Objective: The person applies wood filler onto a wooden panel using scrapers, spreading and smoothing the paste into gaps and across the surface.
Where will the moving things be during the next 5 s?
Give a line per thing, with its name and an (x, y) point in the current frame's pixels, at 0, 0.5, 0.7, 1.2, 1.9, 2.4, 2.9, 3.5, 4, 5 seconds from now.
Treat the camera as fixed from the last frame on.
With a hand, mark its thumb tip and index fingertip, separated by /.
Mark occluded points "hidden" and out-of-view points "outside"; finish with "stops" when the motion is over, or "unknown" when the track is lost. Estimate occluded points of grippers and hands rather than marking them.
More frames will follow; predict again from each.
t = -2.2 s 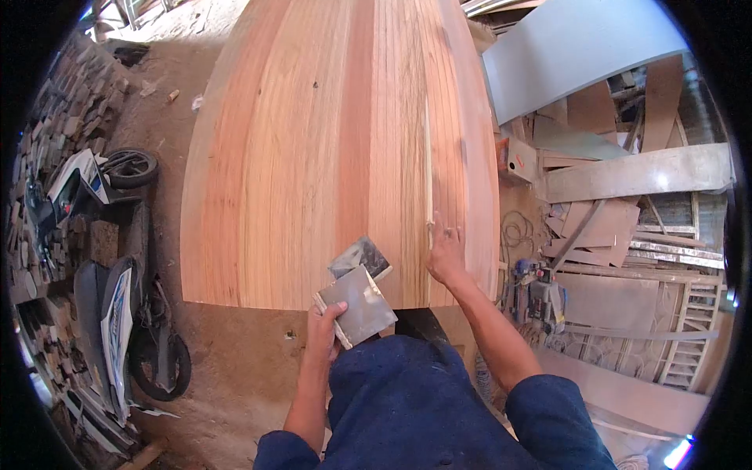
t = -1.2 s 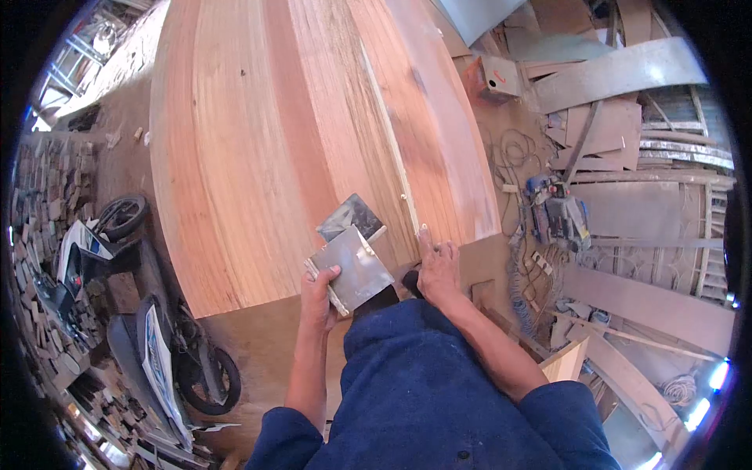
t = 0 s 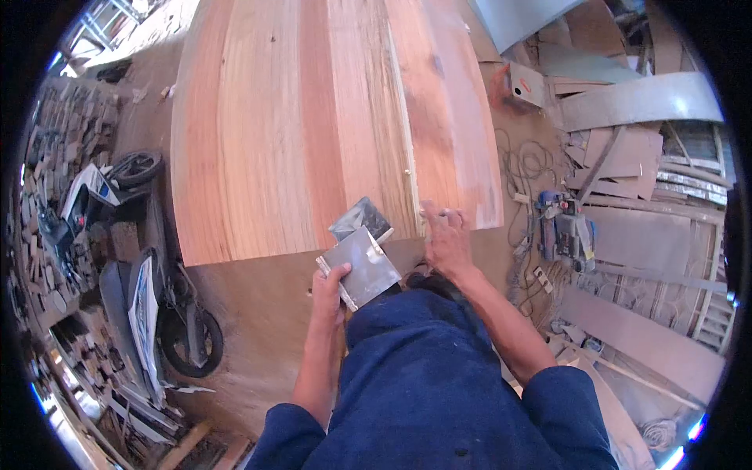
larger grey metal scraper: (360, 268) (392, 257) (416, 243) (375, 200) (348, 151) (291, 217) (359, 211) (335, 273) (360, 258) (443, 275)
smaller dark metal scraper: (361, 220) (386, 217) (414, 190) (346, 148) (323, 106) (281, 165) (367, 155) (387, 5) (399, 104) (475, 270)
left hand: (346, 265)/(348, 253) (380, 254)/(383, 251) (402, 241)/(404, 232) (358, 198)/(360, 193) (323, 147)/(322, 140) (271, 214)/(274, 205) (345, 204)/(356, 197) (321, 269)/(320, 261) (346, 255)/(350, 250) (431, 267)/(444, 265)
right hand: (432, 239)/(427, 202) (456, 270)/(459, 227) (460, 283)/(468, 235) (451, 264)/(476, 189) (417, 225)/(423, 174) (419, 160)/(420, 133) (399, 172)/(387, 171) (397, 8)/(386, 5) (415, 103)/(410, 105) (475, 283)/(466, 257)

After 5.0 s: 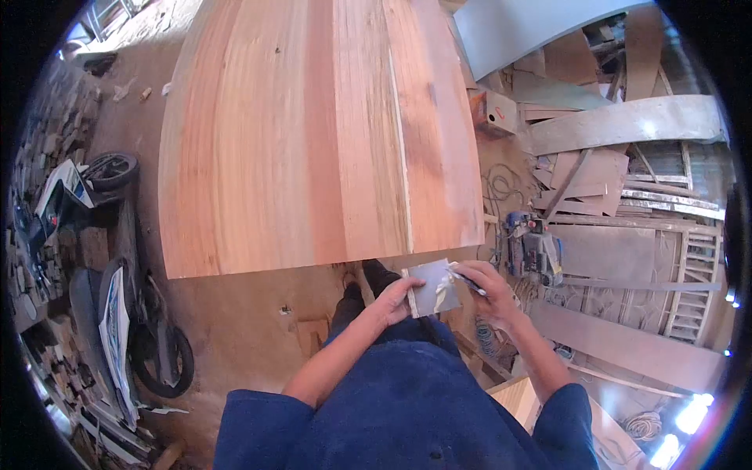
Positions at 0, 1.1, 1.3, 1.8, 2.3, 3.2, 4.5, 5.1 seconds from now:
larger grey metal scraper: (431, 288) (468, 210) (479, 234) (480, 277) (432, 241) (366, 269) (347, 304) (350, 304)
smaller dark metal scraper: (468, 281) (485, 249) (487, 263) (524, 253) (472, 250) (421, 95) (440, 108) (384, 127)
left hand: (422, 281)/(432, 280) (462, 224)/(464, 210) (472, 247)/(476, 226) (468, 282)/(473, 266) (422, 232)/(431, 222) (351, 270)/(347, 257) (335, 307)/(330, 295) (338, 308)/(335, 300)
right hand: (468, 292)/(460, 269) (488, 250)/(487, 242) (488, 260)/(486, 250) (527, 257)/(526, 245) (484, 270)/(471, 242) (422, 102)/(426, 106) (449, 114)/(435, 105) (401, 125)/(380, 133)

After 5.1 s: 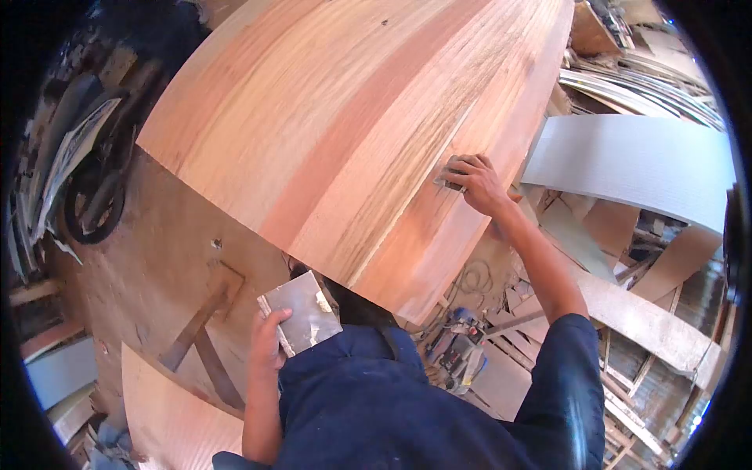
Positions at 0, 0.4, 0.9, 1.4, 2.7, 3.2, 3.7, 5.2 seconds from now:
larger grey metal scraper: (301, 313) (301, 314) (300, 316) (299, 313) (290, 312) (299, 311) (299, 313) (460, 290)
smaller dark metal scraper: (452, 173) (448, 229) (458, 151) (449, 167) (493, 172) (466, 237) (455, 237) (479, 322)
left hand: (287, 309)/(288, 297) (288, 313)/(290, 301) (287, 314)/(288, 304) (285, 312)/(288, 301) (274, 307)/(277, 295) (287, 305)/(292, 295) (285, 305)/(291, 296) (449, 307)/(451, 285)
right hand: (468, 184)/(445, 175) (466, 223)/(447, 224) (469, 155)/(458, 153) (457, 173)/(461, 170) (496, 183)/(498, 183) (468, 251)/(470, 233) (453, 250)/(458, 237) (486, 323)/(480, 311)

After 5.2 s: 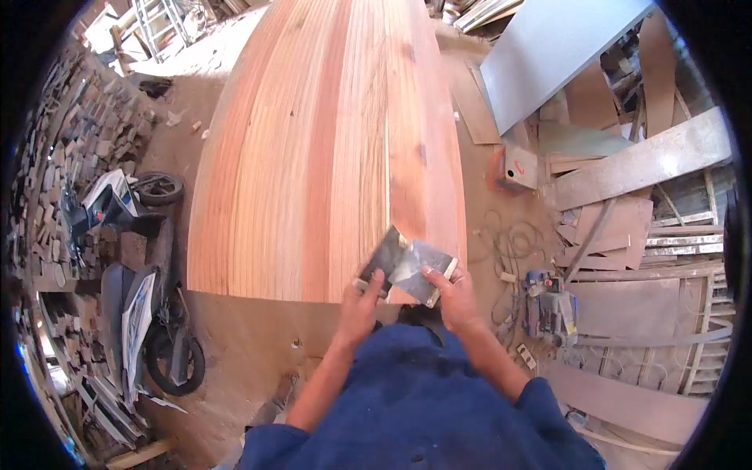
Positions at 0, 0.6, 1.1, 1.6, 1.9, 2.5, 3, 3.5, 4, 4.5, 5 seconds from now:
larger grey metal scraper: (384, 258) (398, 262) (304, 252) (297, 252) (297, 252) (297, 252) (300, 252) (278, 245) (261, 228) stops
smaller dark metal scraper: (423, 271) (465, 152) (419, 186) (422, 187) (418, 197) (419, 210) (407, 190) (418, 165) (410, 187) (415, 239) (417, 165)
left hand: (377, 273)/(381, 260) (389, 257)/(386, 261) (288, 247)/(286, 252) (284, 250)/(278, 255) (286, 251)/(280, 257) (286, 253)/(282, 259) (288, 248)/(284, 256) (265, 237)/(260, 244) (250, 220)/(244, 225) stops
right hand: (426, 269)/(421, 264) (470, 162)/(463, 150) (433, 188)/(412, 186) (436, 189)/(415, 187) (432, 200)/(411, 197) (433, 214)/(413, 212) (418, 190)/(409, 184) (424, 168)/(415, 161) (421, 191)/(411, 184) (425, 239)/(415, 231) (416, 165)/(414, 160)

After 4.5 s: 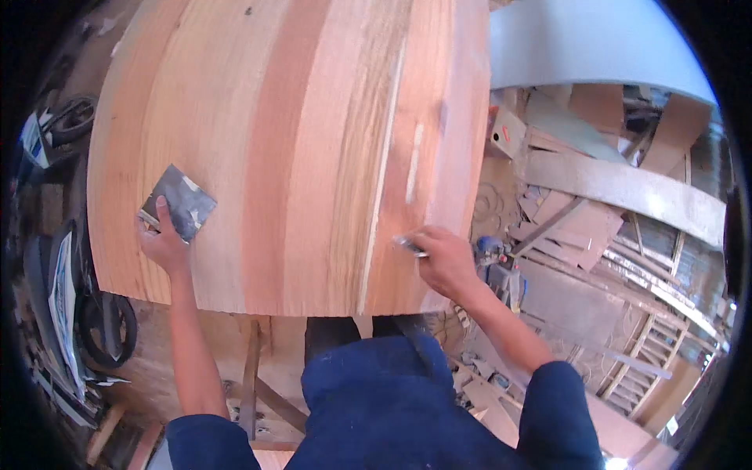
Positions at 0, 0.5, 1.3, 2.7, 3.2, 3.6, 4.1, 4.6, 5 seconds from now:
smaller dark metal scraper: (411, 246) (436, 136) (438, 167) (429, 176) (422, 215) (419, 256) (427, 175) (411, 247) (461, 289)
left hand: (160, 196)/(154, 202) (159, 198)/(151, 203) (159, 198)/(146, 204) (163, 195)/(156, 203) (163, 195)/(152, 205) (164, 193)/(152, 202) (162, 195)/(154, 205) (162, 195)/(150, 206) (168, 212)/(166, 204)
right hand: (425, 249)/(413, 234) (437, 137)/(432, 124) (460, 179)/(430, 174) (441, 187)/(430, 171) (431, 228)/(422, 211) (432, 262)/(418, 247) (441, 185)/(427, 171) (424, 256)/(411, 245) (467, 301)/(454, 283)

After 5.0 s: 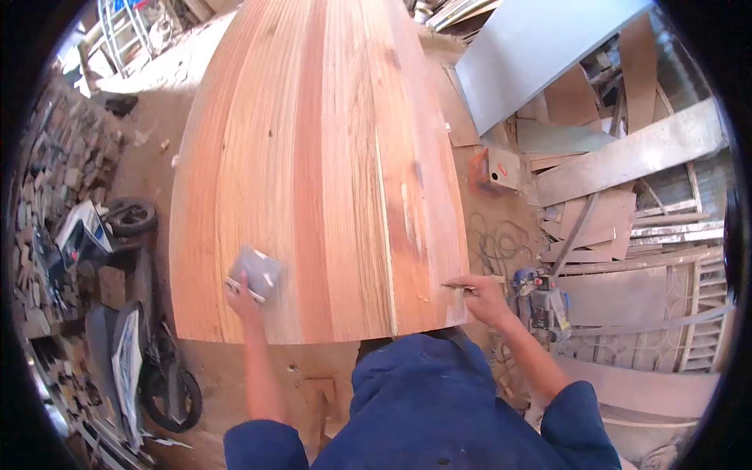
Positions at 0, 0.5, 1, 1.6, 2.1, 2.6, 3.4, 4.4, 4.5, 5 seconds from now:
larger grey metal scraper: (255, 274) (379, 324) (341, 341) (350, 330) (404, 313) (497, 344) (538, 396) (590, 291) (595, 281) (544, 174)
smaller dark metal scraper: (458, 287) (417, 190) (409, 208) (416, 309) (497, 335) (488, 369) (515, 406) (584, 309) (590, 299) (558, 201)
left hand: (241, 272)/(237, 269) (368, 316)/(369, 307) (331, 335)/(330, 322) (341, 323)/(343, 310) (391, 311)/(394, 303) (416, 207)/(408, 177) (446, 352)/(449, 335) (414, 302)/(403, 280) (424, 397)/(407, 381) (540, 180)/(531, 177)
right hand: (467, 295)/(451, 283) (428, 196)/(417, 190) (419, 213)/(412, 209) (422, 314)/(417, 308) (503, 338)/(495, 320) (492, 374)/(496, 358) (517, 413)/(523, 396) (592, 312)/(587, 303) (596, 301)/(590, 292) (563, 201)/(551, 190)

